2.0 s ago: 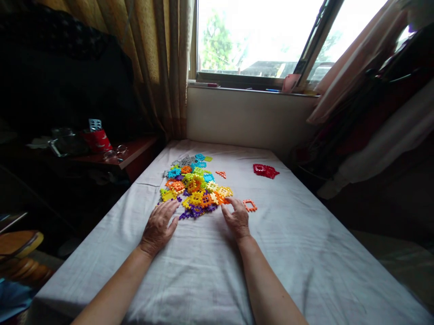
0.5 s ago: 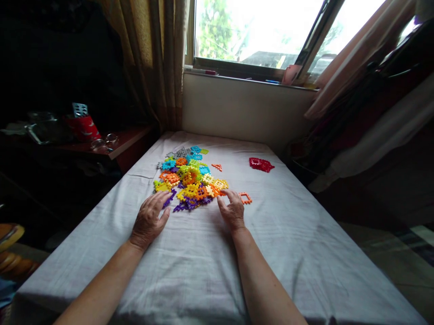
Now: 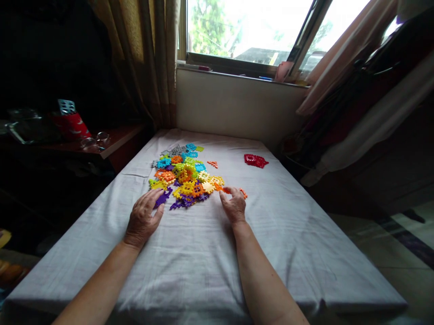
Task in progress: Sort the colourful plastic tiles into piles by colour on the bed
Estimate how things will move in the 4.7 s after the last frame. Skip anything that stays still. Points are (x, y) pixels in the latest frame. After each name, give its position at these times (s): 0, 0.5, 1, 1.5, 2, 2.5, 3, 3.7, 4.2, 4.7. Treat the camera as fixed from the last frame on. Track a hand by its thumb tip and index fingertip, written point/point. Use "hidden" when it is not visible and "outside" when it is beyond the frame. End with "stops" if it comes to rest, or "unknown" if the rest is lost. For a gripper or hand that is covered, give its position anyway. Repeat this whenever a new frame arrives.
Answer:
orange plastic tile: (224, 190) (246, 190) (247, 192) (247, 194) hidden hidden hidden hidden hidden hidden
orange lattice tile: (198, 190) (198, 190) (198, 190) (199, 190) (241, 184) (242, 190) (241, 190) (240, 190) hidden hidden
orange square frame tile: (186, 175) (186, 175) (186, 175) (186, 175) (186, 175) (186, 175) (186, 175) (185, 175) (229, 177) (243, 189)
left hand: (161, 204)/(165, 190) (161, 204)/(164, 190) (162, 203)/(164, 189) (163, 203)/(166, 189) (165, 202)/(168, 190) (165, 202)/(167, 191) (164, 202)/(167, 192) (155, 196)/(156, 191) (155, 196)/(156, 191) (151, 194)/(150, 189)
right hand: (221, 190)/(222, 189) (246, 188)/(248, 191) (245, 189)/(244, 190) (197, 196)/(199, 188) (239, 189)/(243, 186) (242, 193)/(246, 190) (226, 193)/(224, 188) (188, 173)/(189, 171) (234, 174)/(233, 174) (237, 186)/(240, 179)

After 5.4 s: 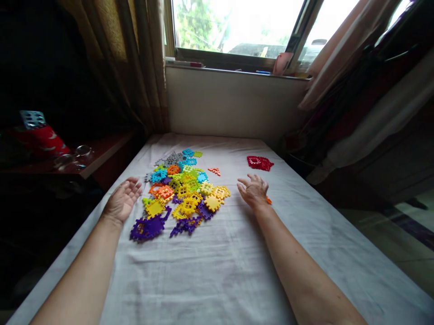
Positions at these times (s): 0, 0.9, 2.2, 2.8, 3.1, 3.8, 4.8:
orange triangle tile: (215, 171) (247, 179) (244, 186) hidden hidden hidden hidden
orange square tile: (174, 170) (174, 170) (172, 170) (214, 176) (251, 184) (251, 187) hidden
orange square frame tile: hidden hidden hidden (181, 173) (181, 173) (181, 173) (244, 179)
left hand: (129, 182)/(131, 181) (121, 183)/(124, 178) stops
right hand: (238, 184)/(237, 181) (250, 185)/(248, 185) (173, 175)/(175, 170) (214, 183)/(214, 174) (252, 189)/(253, 182) (201, 180)/(200, 177) (241, 184)/(244, 180)

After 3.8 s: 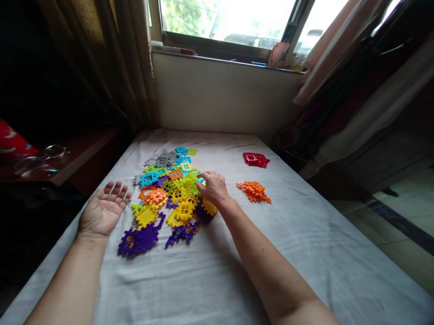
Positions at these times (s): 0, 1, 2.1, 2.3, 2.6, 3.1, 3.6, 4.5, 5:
orange square frame tile: (176, 175) (243, 179) (245, 185) hidden hidden hidden hidden hidden hidden
orange lattice tile: (157, 197) (157, 197) (156, 194) (181, 187) (248, 185) (249, 186) hidden hidden hidden
orange plastic tile: hidden hidden hidden (155, 201) (155, 201) (147, 199) (144, 197) (225, 216) (267, 188)
left hand: (107, 188)/(110, 184) (105, 189)/(110, 185) (104, 189)/(109, 185) (117, 187)/(119, 185) (134, 193)/(132, 190) (146, 207)/(141, 202) (137, 199)/(138, 197) (217, 219)/(221, 220) (148, 189)/(142, 186)
right hand: (197, 182)/(196, 178) (240, 184)/(242, 179) (155, 202)/(160, 194) (182, 195)/(183, 187) (248, 195)/(248, 190) (254, 203)/(252, 196) (255, 201)/(251, 195) (219, 220)/(216, 215) (263, 191)/(262, 189)

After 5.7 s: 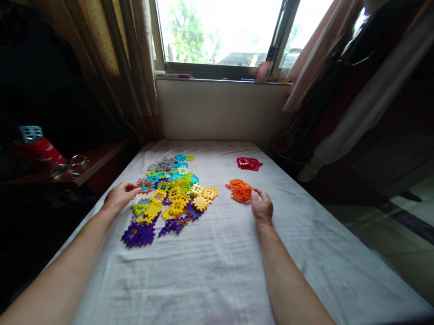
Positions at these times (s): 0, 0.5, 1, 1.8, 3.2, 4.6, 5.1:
orange open frame tile: (144, 187) (219, 185) (236, 185) hidden hidden hidden hidden
pile of orange tiles: (240, 190) (240, 190) (239, 189) (218, 163) (221, 166) stops
solid yellow tile: (201, 203) (201, 203) (201, 203) (201, 203) (201, 203) (232, 203) (235, 200)
left hand: (142, 189)/(137, 190) (212, 186)/(214, 185) (219, 191)/(222, 189) (132, 190)/(130, 188) (137, 191)/(138, 188) (130, 215)/(132, 209) (131, 215)/(134, 211)
right hand: (253, 192)/(251, 190) (254, 192)/(253, 189) (234, 196)/(248, 184) (214, 168)/(220, 162) (186, 198)/(184, 189) (231, 209)/(232, 199) (231, 197)/(232, 190)

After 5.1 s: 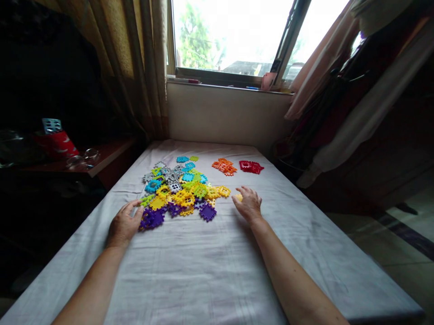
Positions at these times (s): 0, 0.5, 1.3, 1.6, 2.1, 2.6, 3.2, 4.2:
yellow lattice tile: (224, 191) (240, 190) (253, 194) (253, 194) hidden hidden hidden hidden
yellow lattice tile: (214, 191) (214, 191) (214, 191) (219, 191) (247, 192) (251, 193) hidden hidden
yellow plastic tile: hidden hidden hidden (212, 193) (212, 193) (214, 194) (244, 193) (248, 193)
right hand: (234, 196)/(235, 189) (239, 196)/(241, 190) (223, 198)/(223, 190) (220, 196)/(222, 191) (244, 194)/(246, 189) (212, 197)/(214, 194) (242, 194)/(245, 189) (218, 202)/(219, 196)

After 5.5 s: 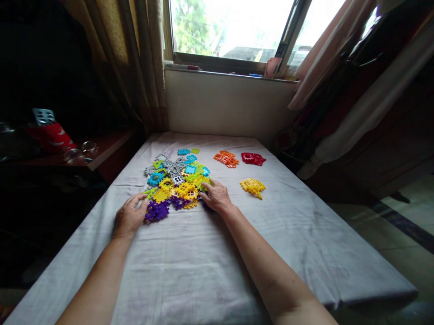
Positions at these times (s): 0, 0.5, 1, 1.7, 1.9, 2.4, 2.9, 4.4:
yellow square frame tile: hidden (205, 186) (210, 184) (241, 172) (241, 172) (244, 168) (255, 185) hidden
lime green lattice tile: (203, 184) (212, 190) (216, 200) stops
yellow lattice tile: hidden (189, 195) (189, 195) (189, 195) (189, 195) (189, 195) (189, 195) (253, 187)
right hand: (201, 193)/(201, 184) (208, 191)/(208, 185) (218, 183)/(216, 183) (271, 186)/(269, 184) (252, 174)/(254, 171) (246, 167)/(245, 169) (268, 177)/(264, 179) (261, 189)/(259, 187)

